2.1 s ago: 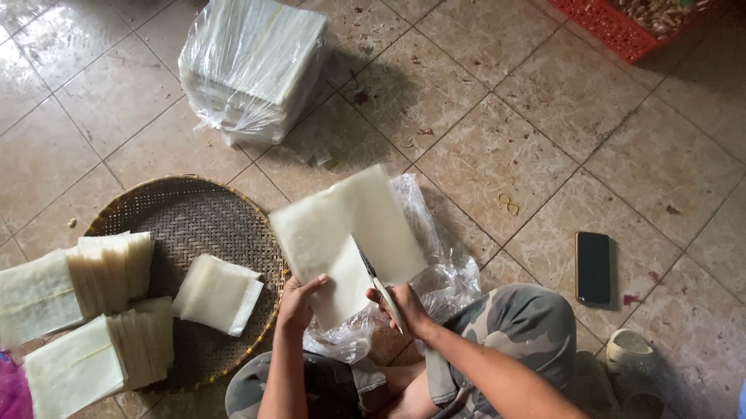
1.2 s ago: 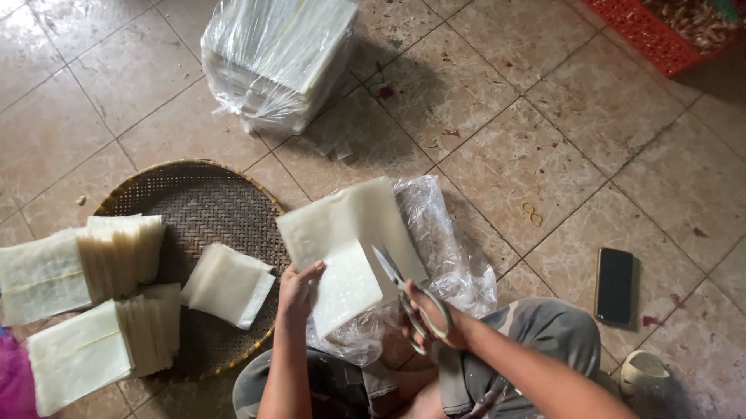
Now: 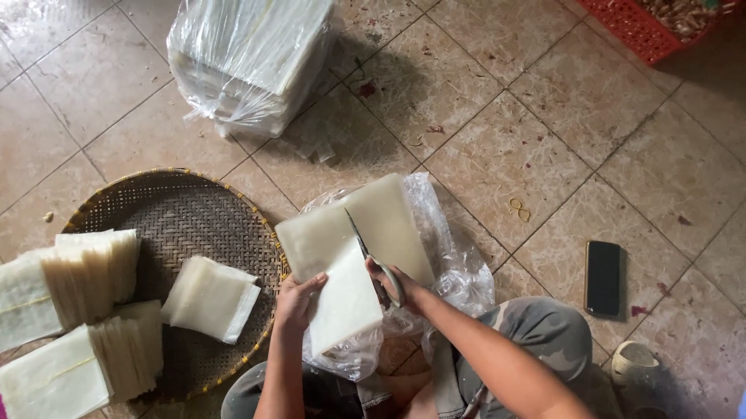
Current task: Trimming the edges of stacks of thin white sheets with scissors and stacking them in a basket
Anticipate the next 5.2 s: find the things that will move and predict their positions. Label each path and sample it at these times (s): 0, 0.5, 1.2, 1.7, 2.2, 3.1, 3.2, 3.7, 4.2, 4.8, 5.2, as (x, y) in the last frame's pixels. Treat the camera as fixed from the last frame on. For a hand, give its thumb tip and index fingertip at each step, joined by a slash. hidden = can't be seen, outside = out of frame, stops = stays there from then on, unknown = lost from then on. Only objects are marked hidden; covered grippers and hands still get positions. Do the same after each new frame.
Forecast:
metal scissors: (373, 262) (376, 262) (367, 238) (376, 237) (418, 243) (375, 304) (373, 303) (377, 301) (375, 301) (379, 301) (379, 295)
stack of thin white sheets: (350, 256) (338, 274) (341, 281) (344, 280) (365, 266) (318, 245) (320, 248) (329, 244) (328, 246) (341, 258) (353, 262)
left hand: (323, 275)/(315, 271) (329, 276)/(321, 272) (334, 279)/(326, 274) (334, 277)/(325, 270) (344, 317)/(344, 300) (287, 286)/(280, 279) (291, 286)/(283, 280) (300, 285)/(292, 280) (306, 283)/(296, 275) (318, 288)/(312, 279) (328, 284)/(319, 281)
right hand: (365, 257)/(378, 292) (365, 249)/(371, 281) (357, 232)/(358, 257) (355, 263)/(373, 267) (387, 268)/(390, 262) (363, 326)/(370, 324) (361, 323)/(368, 321) (363, 321)/(377, 322) (363, 317)/(384, 328) (386, 311)/(374, 319) (365, 300)/(383, 319)

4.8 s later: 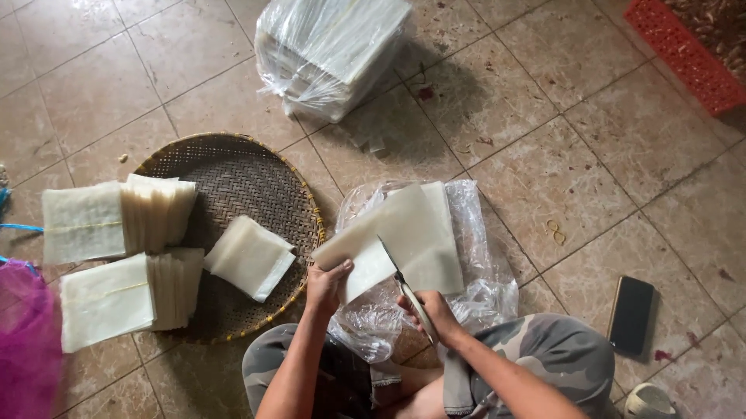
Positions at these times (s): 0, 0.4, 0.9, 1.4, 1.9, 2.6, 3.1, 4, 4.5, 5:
metal scissors: (404, 287) (406, 281) (403, 267) (402, 268) (429, 222) (430, 231) (441, 241) (454, 233) stops
stack of thin white sheets: (373, 242) (385, 249) (385, 259) (368, 264) (407, 250) (408, 250) (271, 254) (240, 260) stops
stack of thin white sheets: (435, 242) (435, 242) (435, 242) (435, 242) (435, 242) (435, 242) (435, 242) (415, 240) stops
left hand: (347, 266)/(343, 257) (355, 265)/(348, 261) (357, 272)/(349, 265) (348, 267)/(339, 262) (397, 251)/(383, 252) (400, 253)/(385, 252) (275, 263)/(263, 260) (402, 279)/(387, 258) (399, 275)/(385, 258) (398, 220)/(386, 182)
right hand: (410, 298)/(397, 304) (392, 283)/(407, 304) (399, 263)/(400, 293) (396, 263)/(401, 294) (432, 243)/(438, 242) (431, 247)/(434, 251) (431, 258)/(442, 257) (451, 249)/(453, 249) (445, 250)/(451, 249) (433, 256)/(450, 248)

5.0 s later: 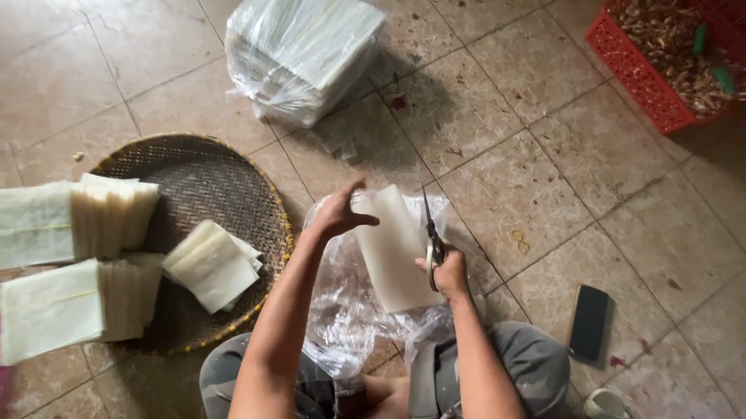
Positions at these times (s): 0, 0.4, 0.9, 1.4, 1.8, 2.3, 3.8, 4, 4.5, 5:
metal scissors: (432, 240) (434, 240) (444, 242) (446, 227) (437, 224) (461, 207) (435, 258) (408, 238) (442, 225) (441, 228)
stack of thin white sheets: (396, 250) (391, 254) (377, 270) (318, 267) (326, 281) (326, 283) (290, 266) (306, 272) (371, 262) (369, 265)
left hand: (378, 226)/(367, 187) (377, 233)/(374, 214) (345, 248)/(348, 235) (268, 273)/(273, 272) (304, 270)/(301, 262) (325, 270)/(319, 265) (284, 263)/(280, 250) (295, 271)/(290, 259) (335, 284)/(339, 266) (346, 276)/(340, 274)
right hand: (412, 263)/(429, 254) (416, 264)/(430, 254) (440, 253)/(449, 253) (434, 240)/(444, 239) (436, 245)/(444, 239) (475, 222)/(477, 222) (409, 258)/(423, 244) (382, 261)/(398, 244) (411, 243)/(431, 242) (413, 245)/(431, 245)

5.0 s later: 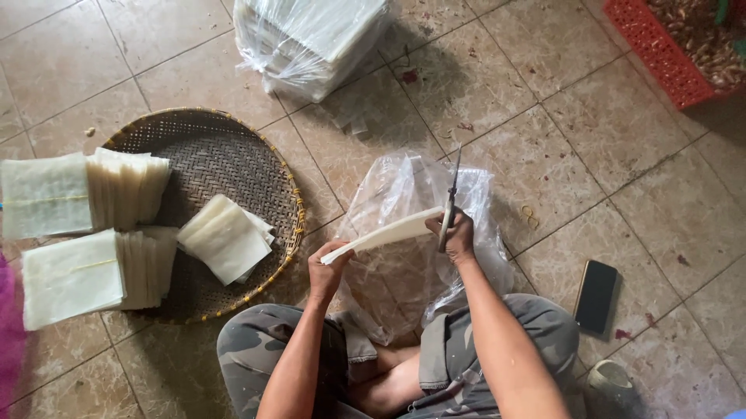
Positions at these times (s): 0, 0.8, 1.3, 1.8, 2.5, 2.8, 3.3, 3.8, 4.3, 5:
metal scissors: (450, 205) (400, 281) (390, 267) (391, 268) (393, 266) (392, 267) (393, 264) (392, 259) (392, 249) (449, 211)
stack of thin white sheets: (385, 234) (327, 197) (353, 210) (359, 210) (370, 221) (369, 221) (374, 233) (370, 239) (373, 243) (399, 239)
left hand: (356, 252)/(350, 249) (298, 233)/(294, 229) (322, 238)/(319, 237) (327, 239)/(322, 238) (338, 245)/(331, 242) (338, 245)/(331, 240) (343, 253)/(334, 247) (344, 256)/(334, 251) (342, 259)/(333, 253) (394, 248)/(382, 243)
right hand: (422, 222)/(440, 222) (398, 286)/(396, 293) (380, 279)/(386, 286) (375, 276)/(392, 292) (375, 276)/(394, 291) (379, 281)/(402, 297) (381, 267)/(392, 289) (387, 259)/(388, 283) (388, 247)/(391, 278) (439, 222)/(447, 227)

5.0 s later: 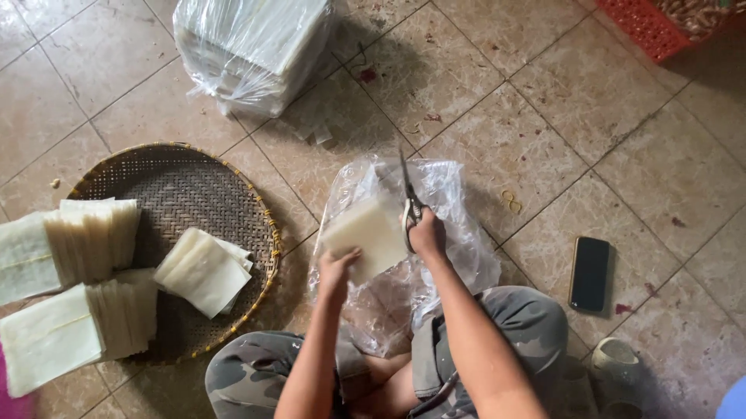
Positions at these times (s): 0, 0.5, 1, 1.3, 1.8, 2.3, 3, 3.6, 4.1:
metal scissors: (411, 204) (398, 206) (399, 207) (408, 212) (385, 202) (326, 197) (335, 212) stops
stack of thin white sheets: (366, 240) (371, 229) (373, 232) (333, 243) (184, 277) (205, 265) (214, 268) (211, 271) (203, 277)
small pile of cut white sheets: hidden hidden hidden hidden (217, 265) (217, 265) (208, 272) (200, 273) (185, 282)
left hand: (361, 249)/(350, 246) (371, 235)/(351, 232) (367, 242)/(359, 234) (324, 256)/(315, 246) (175, 287)/(163, 289) (196, 273)/(177, 286) (214, 270)/(195, 278) (210, 273)/(192, 277) (182, 287)/(175, 269)
right hand: (403, 217)/(413, 220) (399, 225)/(403, 227) (393, 224)/(402, 225) (391, 223)/(401, 229) (374, 217)/(386, 224) (302, 220)/(312, 206) (212, 269)/(230, 237) (206, 277)/(219, 253) (188, 282)/(204, 250)

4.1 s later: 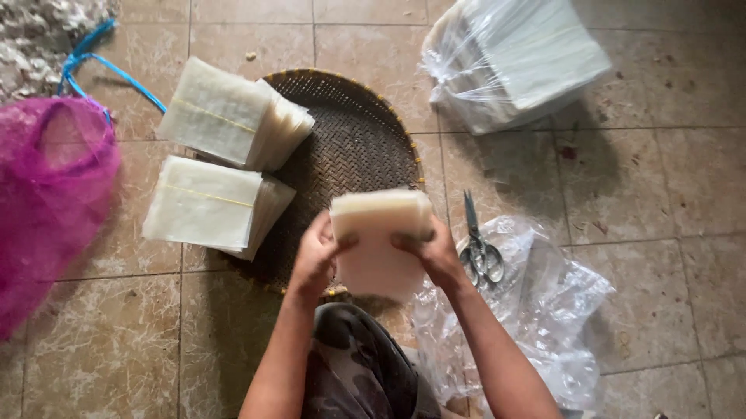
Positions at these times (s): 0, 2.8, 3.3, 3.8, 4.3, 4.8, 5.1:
stack of thin white sheets: (380, 242) outside outside outside outside outside outside
yellow rubber band: (624, 351) (624, 351) (611, 339) (609, 351) (565, 385) outside outside
right hand: (378, 243)/(397, 221) outside (619, 344)/(622, 344) (611, 359)/(611, 354) outside outside/(491, 408) outside

